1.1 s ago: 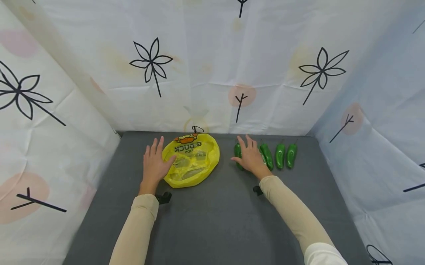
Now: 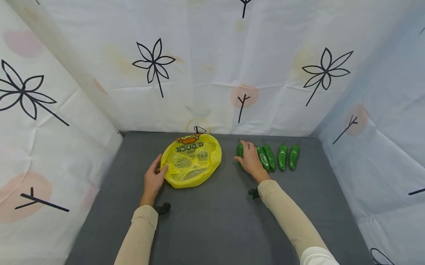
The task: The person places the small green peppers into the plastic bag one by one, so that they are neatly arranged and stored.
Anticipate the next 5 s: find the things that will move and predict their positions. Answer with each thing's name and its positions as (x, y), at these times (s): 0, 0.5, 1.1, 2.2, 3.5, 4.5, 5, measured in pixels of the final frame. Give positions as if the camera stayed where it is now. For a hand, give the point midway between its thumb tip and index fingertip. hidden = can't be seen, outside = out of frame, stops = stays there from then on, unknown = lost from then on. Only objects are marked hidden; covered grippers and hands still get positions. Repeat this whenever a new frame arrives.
small green pepper: (240, 156) (240, 157) (238, 157) (235, 153) (217, 142) (198, 148) (192, 154)
right hand: (237, 149) (237, 149) (236, 150) (234, 144) (215, 133) (196, 140) (190, 146)

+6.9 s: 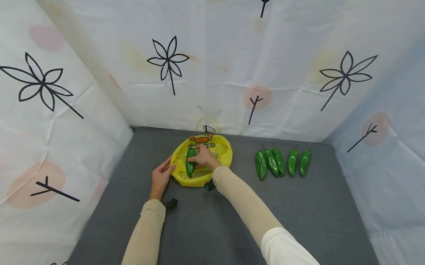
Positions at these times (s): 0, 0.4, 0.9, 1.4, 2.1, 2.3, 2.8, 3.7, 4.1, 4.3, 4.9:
right hand: (191, 154) (192, 153) (196, 146) (198, 141) (201, 142) (205, 141) (212, 140) unknown

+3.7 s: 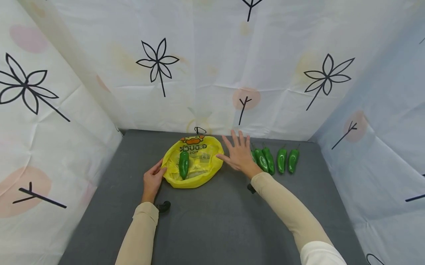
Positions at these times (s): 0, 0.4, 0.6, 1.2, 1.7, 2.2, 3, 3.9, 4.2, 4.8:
small green pepper: (251, 163) (251, 163) (251, 163) (251, 163) (251, 163) (250, 165) (247, 167) (245, 158) (243, 155) (236, 151)

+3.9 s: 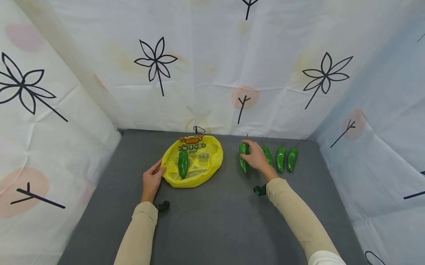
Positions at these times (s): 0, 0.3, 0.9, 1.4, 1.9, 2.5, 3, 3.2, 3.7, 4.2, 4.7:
small green pepper: (244, 158) (242, 154) (235, 150) (228, 147) (220, 146) (210, 147) (204, 150) (200, 151) (194, 153) (191, 156) (190, 158)
right hand: (241, 148) (241, 144) (233, 140) (226, 137) (219, 137) (209, 138) (201, 141) (198, 142) (191, 143) (189, 147) (188, 149)

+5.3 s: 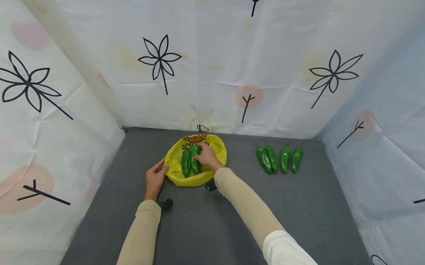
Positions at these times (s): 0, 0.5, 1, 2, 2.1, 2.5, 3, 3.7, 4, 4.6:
right hand: (193, 150) (193, 151) (194, 150) (196, 142) (196, 142) (198, 143) (202, 143) (213, 143) (217, 147) unknown

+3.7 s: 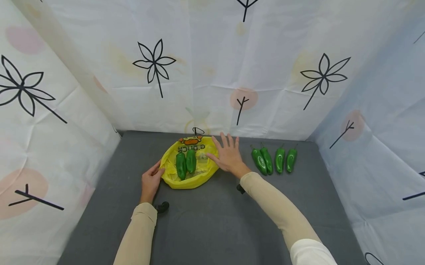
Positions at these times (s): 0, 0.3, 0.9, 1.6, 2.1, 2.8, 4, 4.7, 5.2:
small green pepper: (259, 161) (259, 161) (259, 161) (259, 161) (259, 161) (259, 161) (251, 161) (242, 160) (237, 157)

